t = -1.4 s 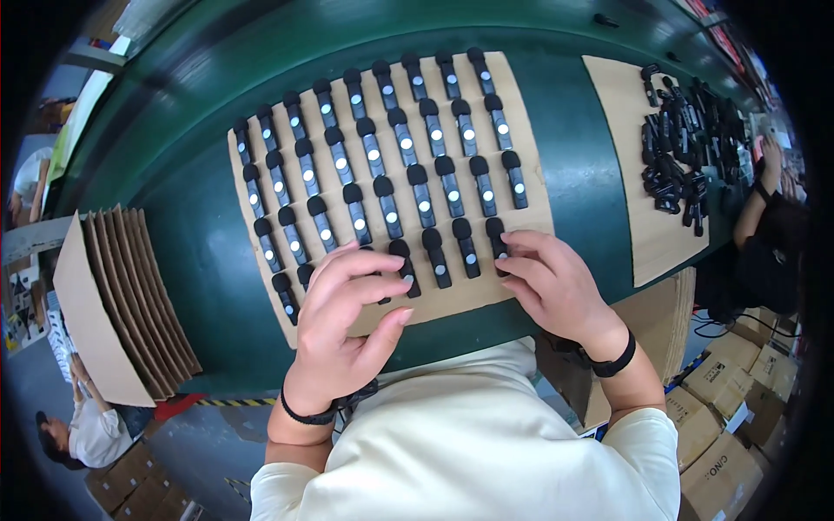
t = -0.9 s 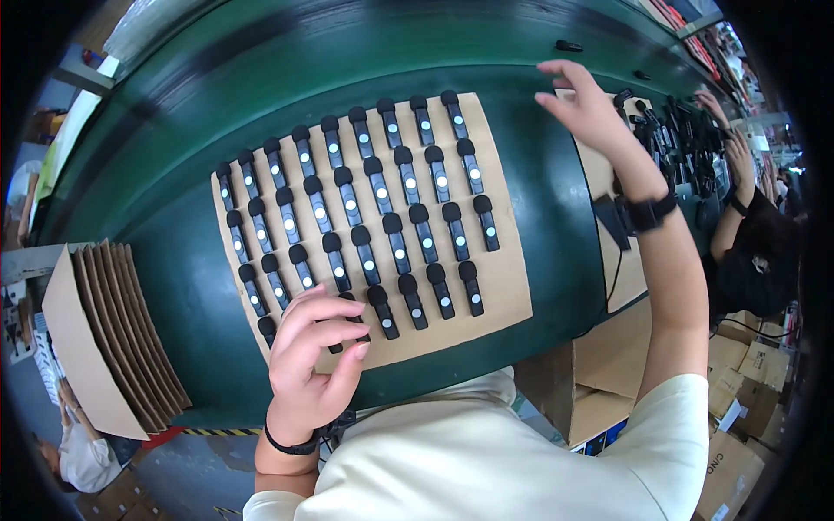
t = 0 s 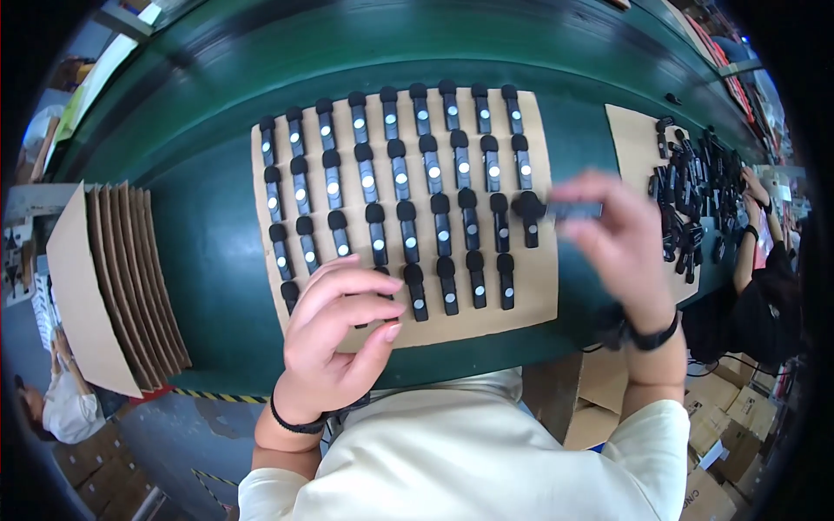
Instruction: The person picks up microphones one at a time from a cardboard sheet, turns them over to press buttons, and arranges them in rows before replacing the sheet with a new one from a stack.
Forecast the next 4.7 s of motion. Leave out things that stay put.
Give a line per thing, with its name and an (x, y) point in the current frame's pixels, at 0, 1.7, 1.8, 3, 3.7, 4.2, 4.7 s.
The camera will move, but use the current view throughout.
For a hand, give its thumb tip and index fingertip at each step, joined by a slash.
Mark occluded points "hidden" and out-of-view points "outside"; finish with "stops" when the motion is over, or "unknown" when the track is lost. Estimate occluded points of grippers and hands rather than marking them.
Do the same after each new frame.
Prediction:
black clip-on microphone: (558, 208) (496, 319) (507, 311) (534, 275) stops
brown cardboard sheet: (602, 378) (602, 378) (602, 378) (602, 378) (630, 382) (662, 424) (609, 378)
left hand: (395, 323)/(395, 305) (428, 339)/(428, 317) (427, 338)/(426, 316) (418, 327)/(418, 318) (415, 367)/(421, 363) (443, 391)/(447, 388) (456, 398)/(463, 363)
right hand: (556, 224)/(553, 187) (495, 329)/(500, 311) (506, 324)/(511, 306) (628, 337)/(638, 329) (626, 374)/(640, 374) (680, 422)/(690, 414) unknown

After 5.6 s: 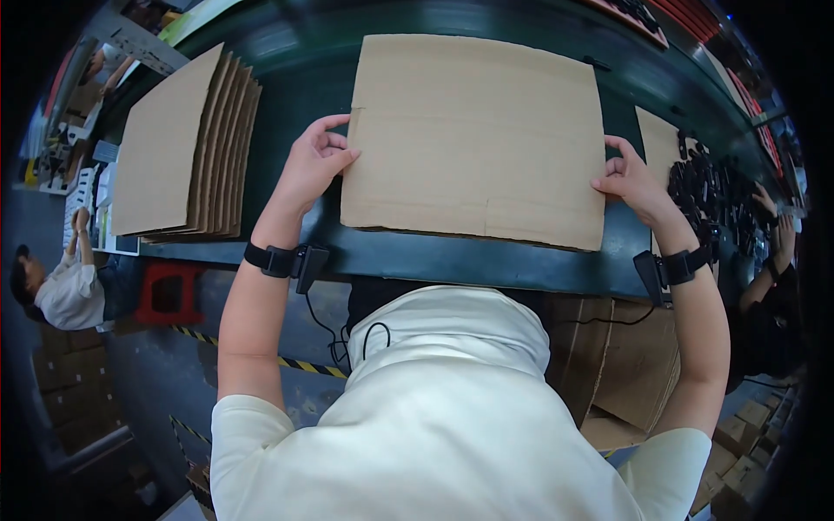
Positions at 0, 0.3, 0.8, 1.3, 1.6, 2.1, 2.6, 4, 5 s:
black clip-on microphone: (598, 63) (598, 63) (598, 63) (598, 63) (598, 63) (598, 63) (598, 63) (538, 93) (499, 193)
black clip-on microphone: hidden (659, 95) (659, 95) (659, 95) (659, 95) (659, 95) (637, 80) (704, 87) (496, 51)
left hand: (359, 151)/(351, 121) (360, 158)/(353, 127) (361, 160)/(351, 131) (370, 157)/(358, 124) (373, 157)/(362, 122) (342, 126)/(335, 92) outside (508, 77)/(507, 75) (486, 200)/(484, 162)
right hand: (594, 181)/(597, 142) (589, 187)/(593, 147) (592, 185)/(593, 148) (593, 187)/(595, 151) (594, 187)/(597, 152) (611, 163)/(613, 135) (643, 103)/(642, 85) (593, 192)/(598, 156) (508, 199)/(512, 162)

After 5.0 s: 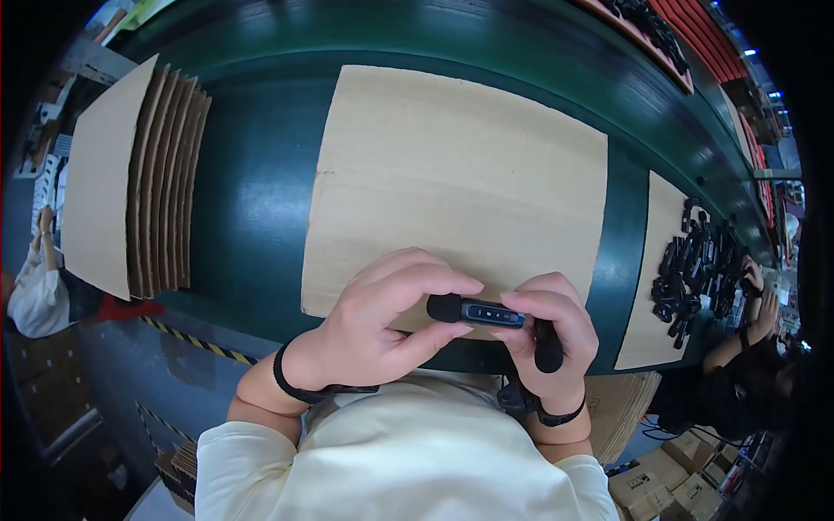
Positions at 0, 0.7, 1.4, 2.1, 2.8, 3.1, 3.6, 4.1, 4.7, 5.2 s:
black clip-on microphone: (477, 311) (473, 316) (486, 309) (487, 311) (479, 333) (462, 309) (351, 153) (358, 85) stops
black clip-on microphone: (547, 345) (542, 349) (535, 340) (526, 340) (530, 382) (508, 403) (495, 371) (513, 353) (525, 328) (502, 302)
left hand: (460, 328)/(467, 290) (457, 330)/(468, 298) (455, 317)/(483, 291) (454, 316)/(484, 293) (470, 333)/(491, 306) (434, 306)/(447, 241) (346, 139)/(347, 112) (361, 64)/(359, 61) (363, 69)/(361, 65) (407, 213)/(414, 168)
right hand: (486, 324)/(501, 293) (485, 325)/(499, 298) (481, 327)/(508, 288) (482, 319)/(502, 294) (468, 348)/(485, 320) (461, 351)/(468, 339) (465, 329)/(465, 321) (483, 320)/(490, 309) (493, 317)/(505, 296) (491, 314)/(501, 282)

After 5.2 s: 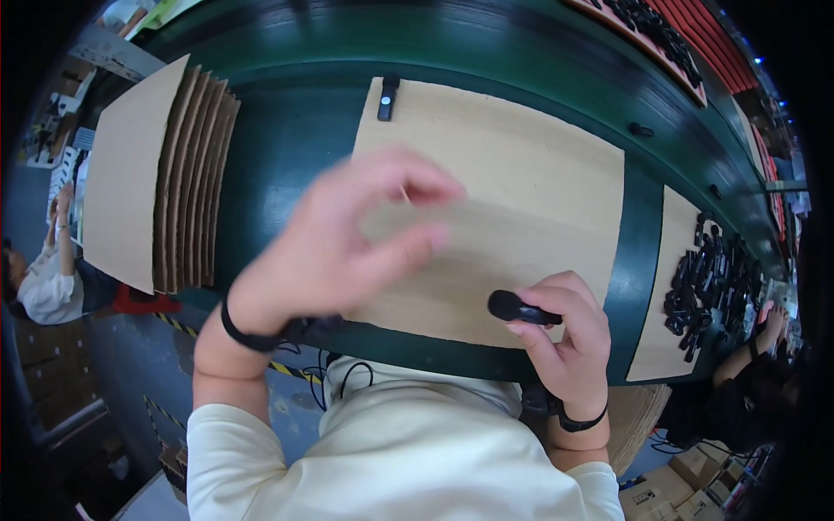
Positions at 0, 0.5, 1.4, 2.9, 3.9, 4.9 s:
black clip-on microphone: (524, 310) (504, 317) (513, 320) (411, 128) (370, 62) (370, 62)
black clip-on microphone: (641, 130) (641, 130) (641, 130) (641, 130) (471, 65) (410, 100)
left hand: (439, 223)/(447, 181) (479, 329)/(497, 292) (488, 335)/(494, 295) (344, 106)/(357, 88) (354, 126)/(375, 105) (405, 151)/(421, 102)
right hand: (512, 322)/(523, 292) (496, 328)/(516, 297) (499, 329)/(523, 303) (457, 128)/(456, 101) (457, 82)/(460, 75) (472, 158)/(465, 104)

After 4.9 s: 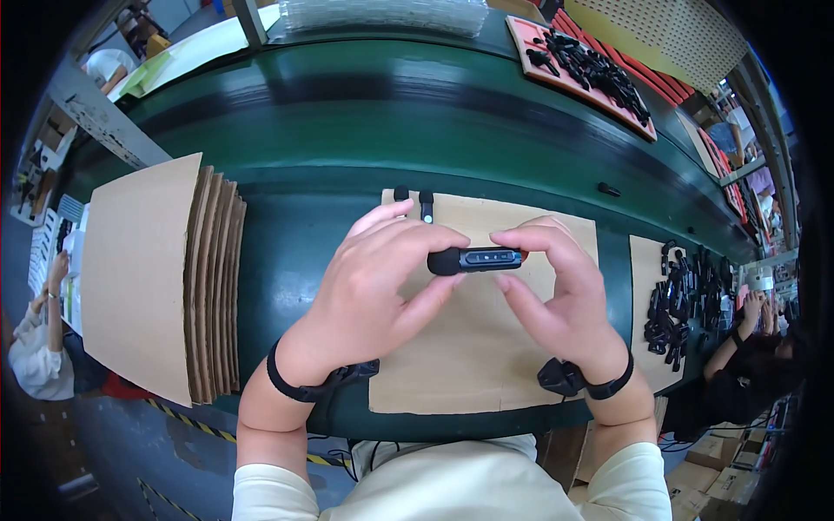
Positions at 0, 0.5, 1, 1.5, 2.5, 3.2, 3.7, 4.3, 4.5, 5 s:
black clip-on microphone: (474, 260) (486, 276) (481, 277) (468, 262) (455, 215) stops
black clip-on microphone: (609, 190) (609, 190) (609, 190) (609, 190) (609, 190) (525, 156) (474, 186) (466, 251) (466, 257) (467, 258)
left hand: (444, 278)/(458, 240) (450, 295)/(464, 257) (459, 301)/(458, 258) (443, 264)/(443, 236) (448, 315)/(442, 293) (448, 316)/(442, 291) (436, 249)/(439, 210) (449, 272)/(459, 242) (451, 277)/(462, 246) (453, 279)/(449, 247)
right hand: (496, 279)/(493, 241) (487, 294)/(492, 257) (487, 297)/(489, 262) (487, 290)/(496, 235) (462, 207)/(460, 192) (522, 163)/(522, 149) (504, 200)/(499, 182) (486, 272)/(480, 235) (486, 274)/(482, 240) (485, 279)/(486, 246)

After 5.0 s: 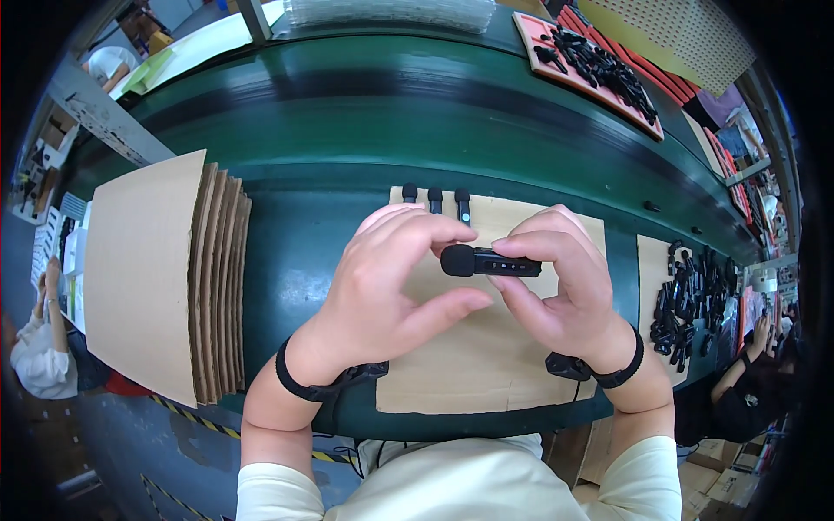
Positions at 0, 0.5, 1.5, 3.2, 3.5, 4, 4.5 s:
black clip-on microphone: (490, 263) (488, 252) (499, 240) (490, 213) stops
black clip-on microphone: (652, 206) (652, 206) (652, 206) (599, 185) (590, 180) (553, 180) (513, 294)
left hand: (467, 280)/(464, 248) (455, 251)/(453, 229) (475, 271)/(466, 252) (466, 314)/(458, 286) (467, 312)/(459, 283) (472, 289)/(473, 255) (482, 317)/(497, 280)
right hand: (499, 280)/(503, 248) (495, 283)/(510, 225) (488, 239)/(488, 208) (614, 197)/(614, 186) (602, 183)/(603, 176) (570, 194)/(568, 179) (528, 316)/(527, 282)

